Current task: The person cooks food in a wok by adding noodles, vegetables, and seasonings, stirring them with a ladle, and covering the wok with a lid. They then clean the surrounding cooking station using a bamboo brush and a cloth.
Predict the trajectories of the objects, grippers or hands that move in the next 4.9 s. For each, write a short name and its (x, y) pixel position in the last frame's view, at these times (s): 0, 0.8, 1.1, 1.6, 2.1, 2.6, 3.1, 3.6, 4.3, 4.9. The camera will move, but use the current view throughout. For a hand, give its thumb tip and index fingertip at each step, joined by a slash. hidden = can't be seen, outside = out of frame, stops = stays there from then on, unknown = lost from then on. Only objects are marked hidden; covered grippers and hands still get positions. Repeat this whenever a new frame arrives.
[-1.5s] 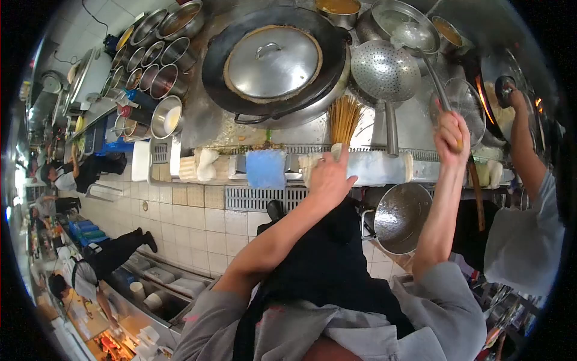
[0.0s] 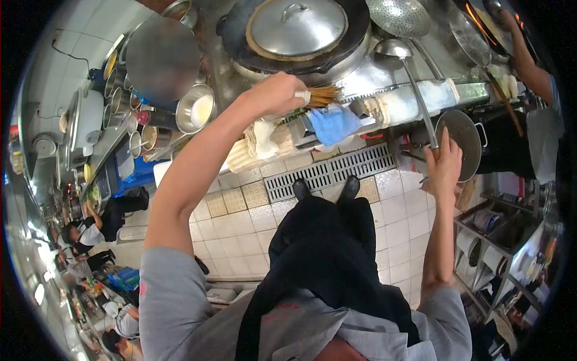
bamboo wok brush: (317, 96) (286, 104) (269, 110) (237, 115) (229, 124) (256, 104) (253, 107) (246, 103) (217, 93) (396, 63)
long steel ladle with wooden handle: (416, 92) (419, 100) (419, 100) (419, 100) (419, 100) (419, 100) (419, 100) (419, 100) (419, 100) (432, 100)
crumpled cream cloth: (262, 139) (257, 136) (262, 157) (313, 195) (341, 201) (374, 195) (386, 198) (381, 163) (330, 119) (330, 119)
left hand: (302, 101)/(303, 89) (268, 108)/(273, 97) (249, 116)/(255, 104) (226, 114)/(223, 107) (216, 121)/(214, 134) (246, 98)/(238, 104) (243, 92)/(234, 97) (223, 107)/(216, 108) (193, 144)/(192, 133) (368, 111)/(361, 94)
right hand: (434, 146)/(448, 126) (255, 157)/(265, 135) (271, 169)/(274, 143) (322, 206)/(328, 182) (351, 209)/(356, 186) (385, 204)/(387, 180) (398, 207)/(399, 183) (393, 176)/(400, 148) (359, 147)/(382, 120) (446, 163)/(445, 152)

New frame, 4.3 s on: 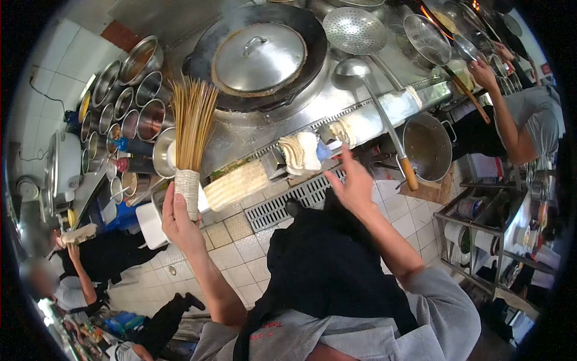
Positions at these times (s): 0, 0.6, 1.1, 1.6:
bamboo wok brush: (191, 143) (353, 91) (373, 77) (384, 69)
long steel ladle with wooden handle: (383, 117) (394, 113) (421, 62) (382, 12)
left hand: (176, 194)/(173, 182) (331, 145)/(323, 128) (384, 105)/(368, 97) (402, 106)/(387, 87)
right hand: (329, 173)/(347, 144) (415, 171)/(413, 160) (435, 100)/(430, 94) (394, 19)/(394, 22)

